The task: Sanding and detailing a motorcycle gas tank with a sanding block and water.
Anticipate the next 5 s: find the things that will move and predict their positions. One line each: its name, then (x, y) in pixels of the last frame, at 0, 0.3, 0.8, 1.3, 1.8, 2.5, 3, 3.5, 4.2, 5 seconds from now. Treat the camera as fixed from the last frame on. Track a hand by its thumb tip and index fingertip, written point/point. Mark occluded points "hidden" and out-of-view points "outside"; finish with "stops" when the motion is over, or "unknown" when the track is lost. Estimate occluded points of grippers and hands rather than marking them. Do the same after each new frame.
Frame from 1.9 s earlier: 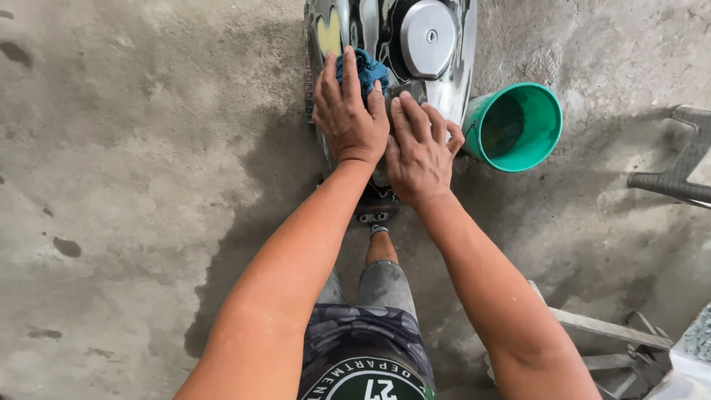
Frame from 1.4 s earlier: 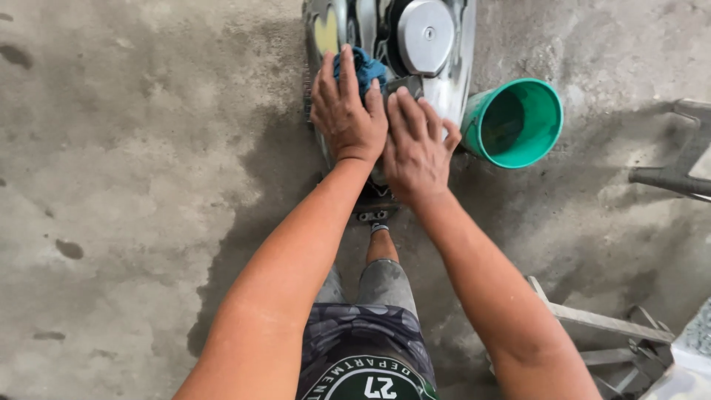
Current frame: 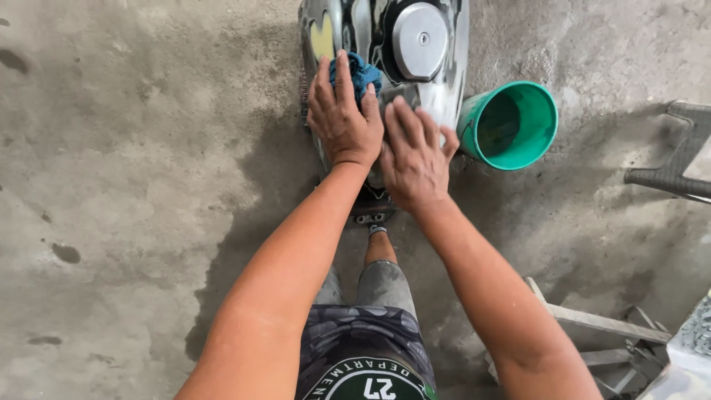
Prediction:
blue rag: (358, 76) (357, 75) (356, 74) (357, 75) (355, 76) (350, 79) (357, 75) (389, 158) (401, 78) (401, 122)
dark sanding block: (404, 111) (404, 132) (402, 114) (401, 98) (399, 97) (403, 143) (433, 116) (437, 110) (439, 145) (426, 152)
left hand: (371, 87)/(341, 53) (370, 87)/(340, 53) (370, 86)/(339, 52) (370, 87)/(340, 52) (367, 87)/(337, 52) (365, 90)/(333, 56) (369, 84)/(339, 49) (387, 176)/(392, 132) (418, 102)/(422, 56) (401, 126)/(398, 88)
right hand: (387, 149)/(393, 111) (388, 173)/(394, 137) (387, 160)/(392, 123) (382, 146)/(387, 109) (388, 144)/(390, 109) (390, 187)/(391, 154) (407, 163)/(413, 126) (419, 144)/(428, 111) (432, 163)/(438, 133) (411, 168)/(419, 142)

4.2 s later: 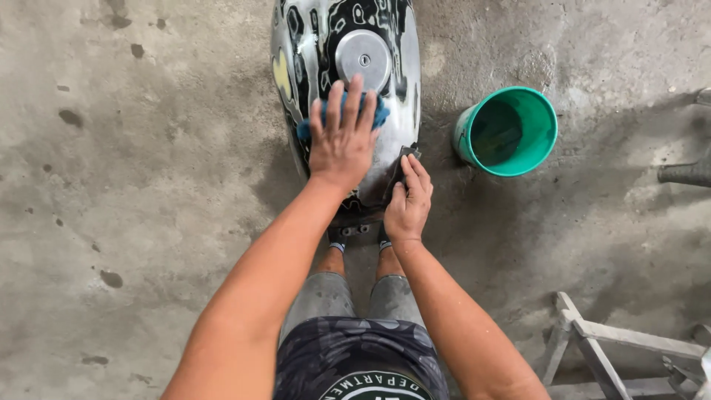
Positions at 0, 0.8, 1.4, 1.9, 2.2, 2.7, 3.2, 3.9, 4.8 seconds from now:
blue rag: (347, 113) (351, 150) (359, 169) (375, 154) (375, 154) (390, 119) (401, 105) (403, 106) (405, 113)
dark sanding block: (404, 167) (392, 174) (395, 193) (410, 211) (391, 208) (330, 161) (342, 151) (349, 160) (357, 132)
left hand: (377, 131)/(373, 92) (364, 153)/(356, 121) (362, 168)/(360, 142) (385, 281)/(401, 233) (363, 233)/(382, 209) (328, 183)/(326, 157) (358, 170)/(345, 143) (360, 166)/(346, 154) (358, 127)/(306, 112)
right hand: (400, 184)/(402, 156) (381, 189)/(384, 166) (395, 188)/(416, 172) (404, 209)/(405, 206) (386, 206)/(385, 196) (372, 151)/(393, 109) (389, 119)/(409, 93) (397, 119)/(420, 98) (391, 122)/(423, 101)

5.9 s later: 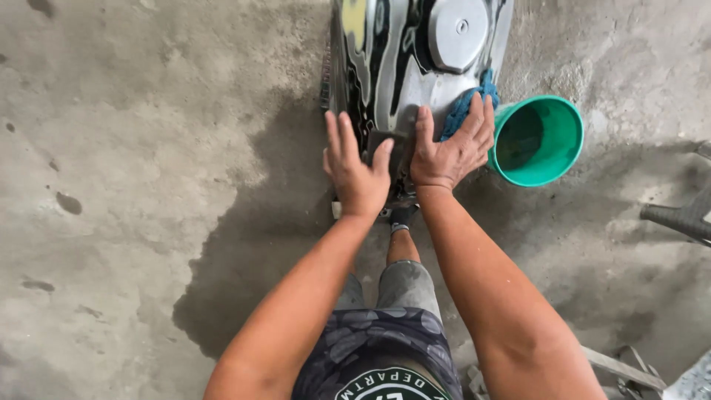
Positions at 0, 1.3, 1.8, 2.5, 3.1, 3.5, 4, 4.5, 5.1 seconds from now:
dark sanding block: (384, 153) (392, 122) (394, 111) (394, 112) (385, 153) (386, 155) (388, 149) (397, 104) (388, 145)
left hand: (387, 137)/(338, 109) (393, 114)/(342, 85) (396, 102)/(343, 73) (396, 106)/(342, 76) (390, 137)/(341, 109) (393, 139)/(343, 110) (393, 137)/(341, 107) (403, 98)/(347, 68) (393, 128)/(344, 99)

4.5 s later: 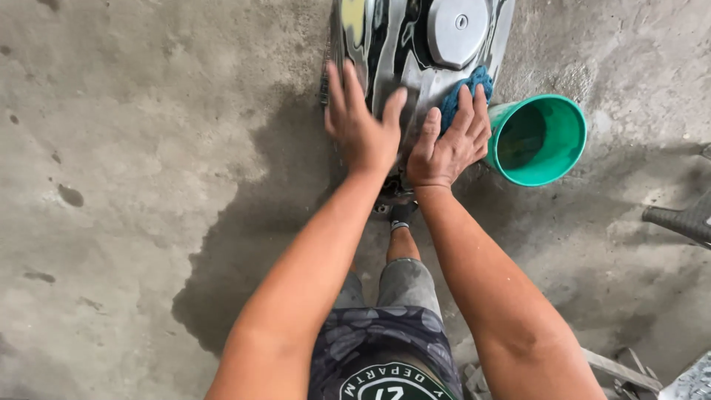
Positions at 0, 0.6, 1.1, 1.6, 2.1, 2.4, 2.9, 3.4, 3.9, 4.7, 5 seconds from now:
dark sanding block: (394, 106) (385, 147) (384, 152) (384, 141) (385, 120) (386, 126) (387, 109) (381, 135) (374, 152) (394, 84) (388, 109)
left hand: (401, 100)/(344, 69) (390, 129)/(340, 100) (389, 147)/(336, 116) (388, 133)/(341, 101) (390, 111)/(338, 81) (386, 119)/(335, 92) (391, 100)/(334, 73) (388, 124)/(337, 94) (381, 146)/(334, 117) (400, 74)/(346, 42) (396, 96)/(343, 62)
right hand: (430, 112)/(463, 89) (430, 110)/(464, 86) (425, 113)/(460, 88) (424, 113)/(460, 90) (424, 113)/(462, 89) (413, 113)/(460, 89) (419, 111)/(462, 88) (420, 110)/(464, 86) (428, 115)/(463, 91) (429, 116)/(463, 92) (411, 116)/(464, 92)

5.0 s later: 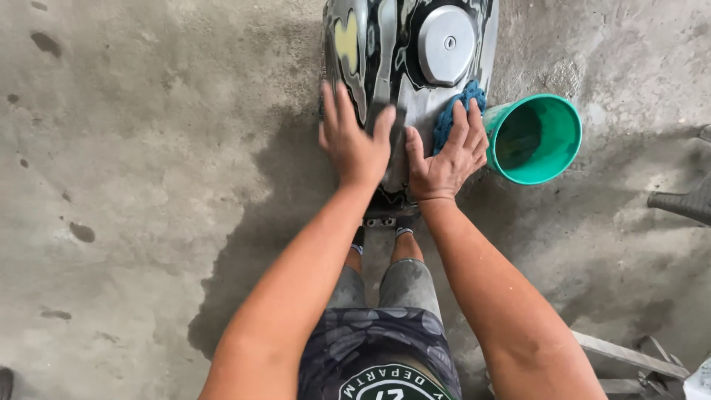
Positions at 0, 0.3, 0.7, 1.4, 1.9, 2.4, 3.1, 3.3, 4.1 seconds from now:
blue rag: (458, 111) (460, 110) (476, 104) (473, 95) stops
dark sanding block: (384, 124) (388, 121) (390, 164) (402, 86) (396, 98) (392, 136) (396, 91) (395, 140) (399, 90)
left hand: (391, 111)/(338, 83) (391, 110)/(341, 84) (395, 153)/(346, 121) (412, 77)/(360, 39) (402, 89)/(355, 55) (399, 121)/(356, 87) (402, 80)/(356, 43) (402, 129)/(361, 93) (404, 78)/(362, 40)
right hand: (407, 129)/(457, 102) (409, 132)/(459, 104) (447, 111)/(478, 96) (440, 104)/(477, 84) stops

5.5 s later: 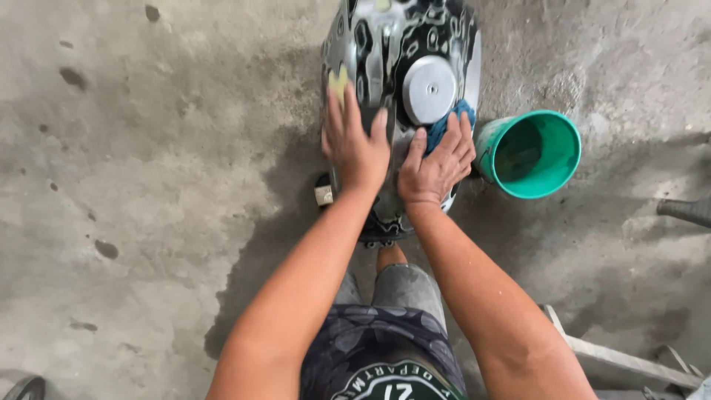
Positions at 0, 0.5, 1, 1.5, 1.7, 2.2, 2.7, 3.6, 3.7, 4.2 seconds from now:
dark sanding block: (377, 124) (378, 131) (378, 142) (377, 166) (381, 98) (383, 91) (386, 87) (383, 87) (381, 113) (378, 134)
left hand: (383, 116)/(343, 86) (389, 122)/(352, 88) (388, 134)/(351, 98) (386, 149)/(359, 115) (389, 86)/(358, 47) (389, 87)/(358, 50) (391, 85)/(359, 48) (389, 82)/(360, 47) (388, 104)/(361, 70) (386, 125)/(359, 93)

